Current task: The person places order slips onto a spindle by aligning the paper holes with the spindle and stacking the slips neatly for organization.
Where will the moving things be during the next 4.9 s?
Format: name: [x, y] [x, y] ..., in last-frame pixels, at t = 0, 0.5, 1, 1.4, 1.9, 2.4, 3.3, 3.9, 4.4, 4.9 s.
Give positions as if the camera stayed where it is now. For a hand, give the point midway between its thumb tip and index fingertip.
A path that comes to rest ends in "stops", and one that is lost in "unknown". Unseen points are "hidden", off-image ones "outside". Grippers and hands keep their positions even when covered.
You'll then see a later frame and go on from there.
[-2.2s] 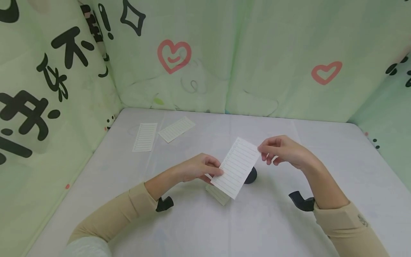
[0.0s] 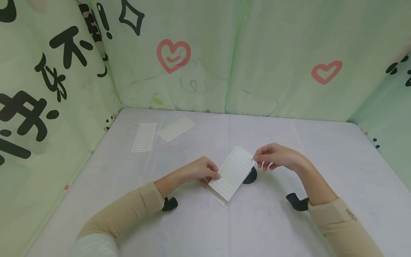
white lined order slip: [232, 173] [229, 179] [227, 182] stops
left hand: [225, 177] [222, 181] [220, 183] [220, 183] [217, 180] [192, 137] [179, 121] [183, 124] [183, 125] [180, 123]
right hand: [259, 161] [255, 167] [254, 170] stops

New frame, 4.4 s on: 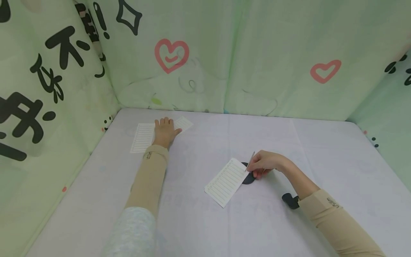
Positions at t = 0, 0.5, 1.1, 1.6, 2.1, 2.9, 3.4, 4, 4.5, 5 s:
white lined order slip: [179, 125] [179, 126] [181, 129] [188, 131] [200, 135] [214, 137] [230, 151] [235, 161] [235, 161] [236, 168]
left hand: [182, 125] [179, 123] [180, 126] [187, 128] [198, 133] [212, 135] [226, 144] [230, 153] [224, 170] [223, 176]
right hand: [253, 171] [253, 171] [253, 171] [253, 170] [254, 171] [260, 153] [261, 136] [259, 142] [259, 145] [261, 151]

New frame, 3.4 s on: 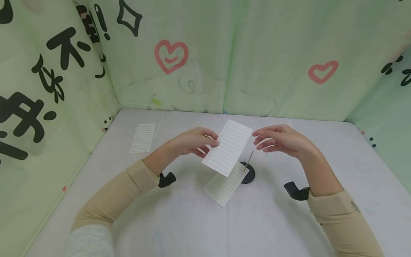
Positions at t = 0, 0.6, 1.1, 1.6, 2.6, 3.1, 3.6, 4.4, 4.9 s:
white lined order slip: [227, 148] [232, 158] [233, 159] [234, 165] [234, 165] [234, 165] [231, 174] [228, 180] [227, 182]
left hand: [225, 143] [229, 153] [223, 170] [222, 175] [222, 175] [223, 175] [219, 182] [217, 187] [217, 187]
right hand: [259, 135] [257, 142] [258, 144] [260, 150] [259, 151] [259, 151] [257, 160] [253, 170] [252, 170]

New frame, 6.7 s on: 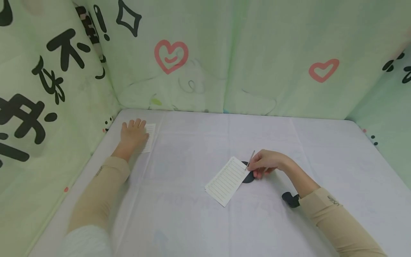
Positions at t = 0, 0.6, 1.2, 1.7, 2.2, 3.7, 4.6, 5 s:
white lined order slip: [149, 139] [149, 139] [149, 139] [149, 139] [149, 139] [177, 137] [216, 143] [233, 155]
left hand: [153, 128] [148, 127] [149, 126] [150, 127] [151, 125] [175, 127] [214, 128] [230, 135]
right hand: [254, 171] [254, 170] [254, 170] [254, 170] [254, 170] [254, 170] [259, 137] [260, 131]

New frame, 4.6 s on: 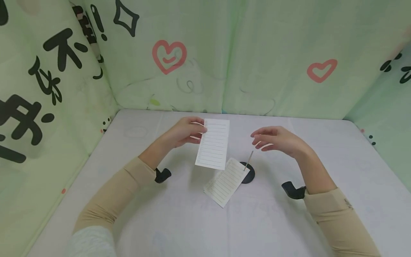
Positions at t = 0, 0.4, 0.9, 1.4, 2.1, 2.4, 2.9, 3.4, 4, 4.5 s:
white lined order slip: [213, 144] [230, 157] [234, 165] [232, 162] [234, 166] [233, 167] [234, 167] [235, 166] [230, 174] [227, 180]
left hand: [212, 128] [229, 136] [235, 141] [231, 159] [220, 176] [219, 176] [221, 176] [221, 174] [217, 181] [216, 185]
right hand: [257, 137] [259, 131] [257, 142] [257, 141] [259, 148] [258, 150] [258, 151] [259, 150] [255, 160] [253, 167]

